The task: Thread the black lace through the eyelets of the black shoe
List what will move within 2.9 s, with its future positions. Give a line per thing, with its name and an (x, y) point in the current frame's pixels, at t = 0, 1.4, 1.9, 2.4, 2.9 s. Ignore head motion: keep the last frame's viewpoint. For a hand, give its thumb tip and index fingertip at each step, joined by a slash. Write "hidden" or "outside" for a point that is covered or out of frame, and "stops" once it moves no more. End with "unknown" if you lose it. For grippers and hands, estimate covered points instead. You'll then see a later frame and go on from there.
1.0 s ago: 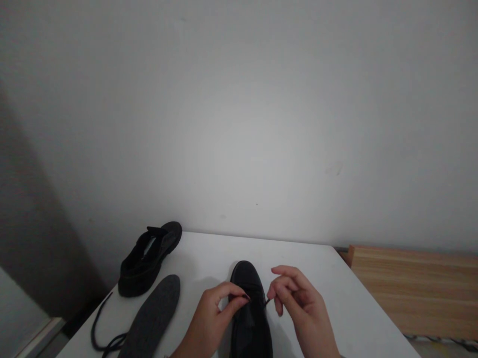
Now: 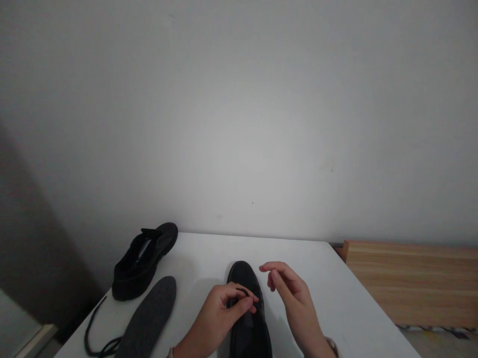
black shoelace: (245, 293) (260, 307) (260, 311) (250, 308) (250, 298)
left hand: (253, 297)/(258, 307) (252, 297)/(251, 298) (253, 310)/(257, 313) (239, 313)/(247, 314) (242, 298)/(250, 307)
right hand: (271, 270)/(262, 271) (266, 305)/(268, 297) (264, 298)/(254, 301) (255, 307)/(248, 305) (253, 301)/(249, 294)

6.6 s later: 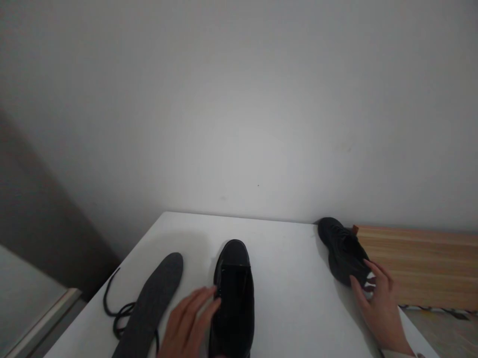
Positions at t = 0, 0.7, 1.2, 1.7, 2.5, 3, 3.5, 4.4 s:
gray insole: (150, 306) (148, 316) (231, 344) (272, 345) outside hidden hidden hidden
right hand: (351, 277)/(364, 258) (339, 303)/(340, 289) outside outside (244, 307)/(251, 322) (239, 297)/(239, 306) (243, 299)/(241, 306) (255, 349)/outside

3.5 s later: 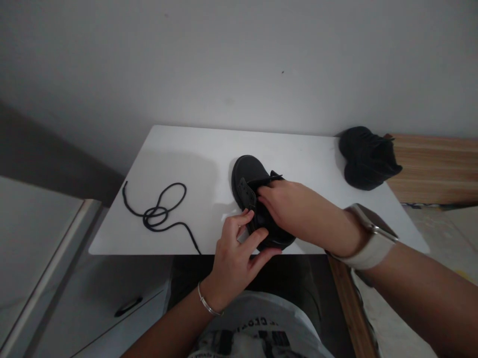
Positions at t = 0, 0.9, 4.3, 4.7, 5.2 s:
black shoe: (257, 199) (259, 199) (264, 185) stops
black shoelace: (157, 215) (157, 215) (241, 157) (288, 158) (245, 144)
left hand: (274, 248)/(268, 233) (273, 246)/(267, 234) (136, 112)/(146, 126) (237, 153)/(243, 155) (241, 163)/(252, 164)
right hand: (268, 198)/(264, 204) (280, 231)/(285, 238) (326, 138)/(317, 141) (305, 153)/(300, 159) (296, 158)/(290, 161)

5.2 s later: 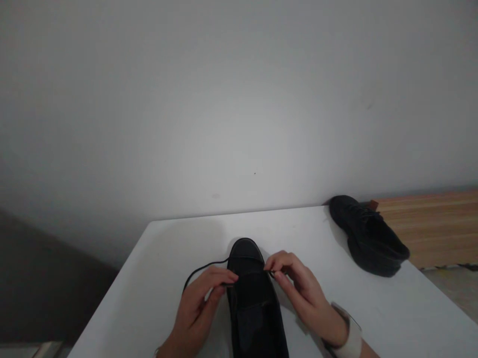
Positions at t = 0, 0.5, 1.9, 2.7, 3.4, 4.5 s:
black shoelace: (223, 262) (230, 260) (227, 260) (196, 276) (195, 278) hidden
left hand: (221, 285)/(234, 283) (217, 272)/(220, 275) (228, 278)/(231, 280) (233, 275)/(238, 264) (234, 276)/(242, 269) (16, 283)/(60, 283)
right hand: (279, 270)/(274, 275) (276, 263)/(277, 269) (269, 267)/(266, 273) (269, 279)/(261, 268) (270, 267)/(255, 267) unknown

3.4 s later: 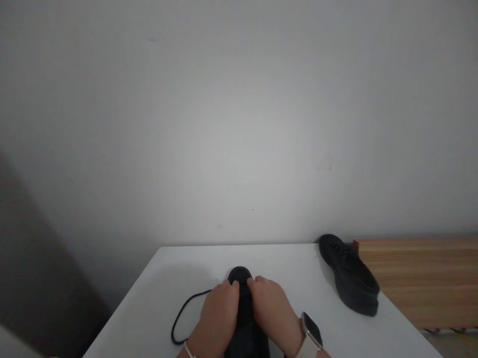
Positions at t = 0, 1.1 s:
black shoe: (246, 315) (227, 330)
black shoelace: (199, 294) (233, 316)
left hand: (230, 294)/(237, 293) (159, 246)/(164, 252)
right hand: (260, 290)/(248, 291) (390, 258)/(384, 256)

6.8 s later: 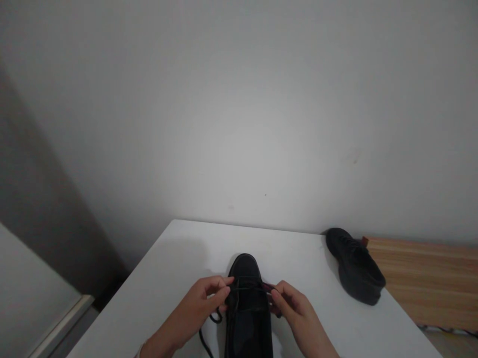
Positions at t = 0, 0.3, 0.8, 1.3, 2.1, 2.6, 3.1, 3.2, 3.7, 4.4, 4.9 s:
black shoe: (248, 308) (248, 308) (248, 308) (248, 308) (248, 308) (248, 308) (248, 308) (248, 308) (250, 317) (250, 325) (251, 324)
black shoelace: (243, 281) (242, 282) (237, 283) (236, 280) (243, 281) (248, 282) (247, 283) (246, 284) (246, 286) (251, 285) (261, 295)
left hand: (234, 286)/(227, 306) (226, 278)/(223, 293) (189, 278)/(189, 286) (135, 267)/(136, 262) (203, 286)/(208, 286) (230, 292)/(236, 294) (229, 289)/(234, 293) (228, 290)/(233, 295) (240, 300)/(247, 295) (242, 278)/(246, 285) (236, 305)/(242, 301)
right hand: (270, 289)/(276, 308) (279, 284)/(277, 300) (305, 279)/(297, 281) (319, 281)/(310, 276) (268, 285)/(270, 292) (266, 286)/(266, 295) (267, 289)/(258, 289) (268, 290)/(259, 288) (268, 299)/(254, 295) (263, 276)/(256, 282) (315, 307)/(307, 308)

